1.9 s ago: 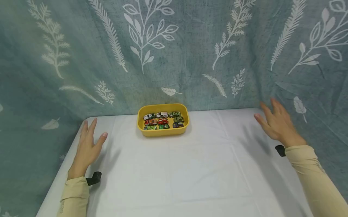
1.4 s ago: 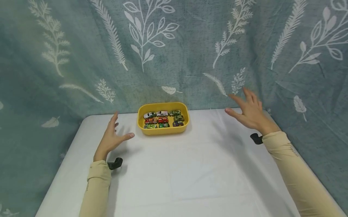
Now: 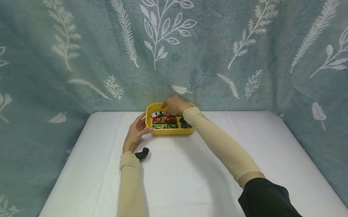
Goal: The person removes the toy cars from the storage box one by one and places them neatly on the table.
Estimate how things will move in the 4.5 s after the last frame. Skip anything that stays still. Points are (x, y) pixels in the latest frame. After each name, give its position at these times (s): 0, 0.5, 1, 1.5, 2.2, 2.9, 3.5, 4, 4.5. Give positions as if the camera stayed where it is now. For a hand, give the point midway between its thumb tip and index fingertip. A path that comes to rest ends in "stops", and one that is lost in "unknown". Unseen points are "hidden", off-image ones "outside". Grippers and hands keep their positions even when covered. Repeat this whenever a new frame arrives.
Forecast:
white and dark green toy car: (158, 114) (158, 114) (157, 115) (158, 115) (159, 115) (159, 113) (170, 106) (197, 101) (209, 108)
right hand: (166, 111) (164, 111) (165, 114) (165, 115) (167, 114) (167, 113) (179, 107) (204, 103) (217, 110)

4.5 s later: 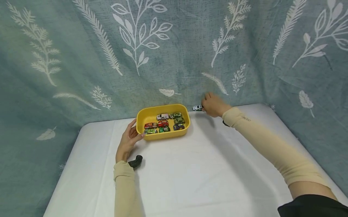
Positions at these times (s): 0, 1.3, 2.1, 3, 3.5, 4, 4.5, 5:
right hand: (207, 108) (206, 114) (201, 112) (162, 111) (157, 120) (156, 123) stops

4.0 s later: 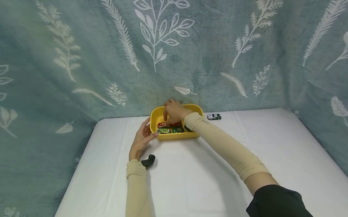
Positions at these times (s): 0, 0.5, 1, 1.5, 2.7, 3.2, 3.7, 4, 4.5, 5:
red and orange toy car: (164, 125) (163, 125) (163, 125) (163, 123) (211, 117) (221, 120) (218, 123) (216, 124) stops
right hand: (169, 123) (170, 124) (170, 125) (170, 122) (216, 117) (226, 119) (223, 122) (221, 123) stops

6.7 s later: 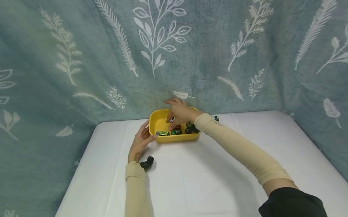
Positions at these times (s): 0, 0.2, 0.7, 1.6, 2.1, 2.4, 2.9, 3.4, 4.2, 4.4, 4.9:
lime green and blue toy car: (163, 133) (163, 133) (163, 133) (162, 133) (162, 130) (161, 123) (176, 117) (205, 117) (217, 131) (217, 132) (217, 133)
right hand: (172, 125) (170, 127) (168, 131) (169, 132) (169, 130) (167, 122) (182, 116) (210, 117) (222, 130) (222, 132) (222, 133)

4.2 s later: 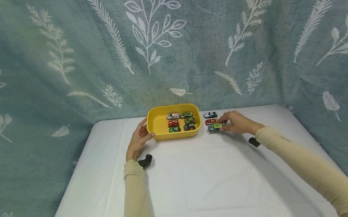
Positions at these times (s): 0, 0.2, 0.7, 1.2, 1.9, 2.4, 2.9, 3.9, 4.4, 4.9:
right hand: (221, 126) (220, 128) (220, 129) (220, 129) (212, 114) (187, 111) (179, 113) (178, 117) stops

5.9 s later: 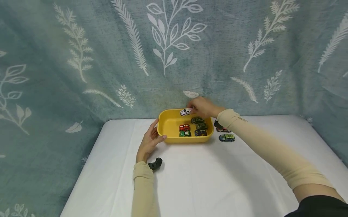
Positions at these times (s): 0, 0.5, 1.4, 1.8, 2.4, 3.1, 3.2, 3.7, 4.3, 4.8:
white and pink toy car: (186, 112) (212, 106) (243, 117) (242, 120) stops
right hand: (192, 110) (217, 106) (248, 116) (246, 118) (246, 120) (244, 118) (243, 116) (208, 112) (188, 124) (187, 126)

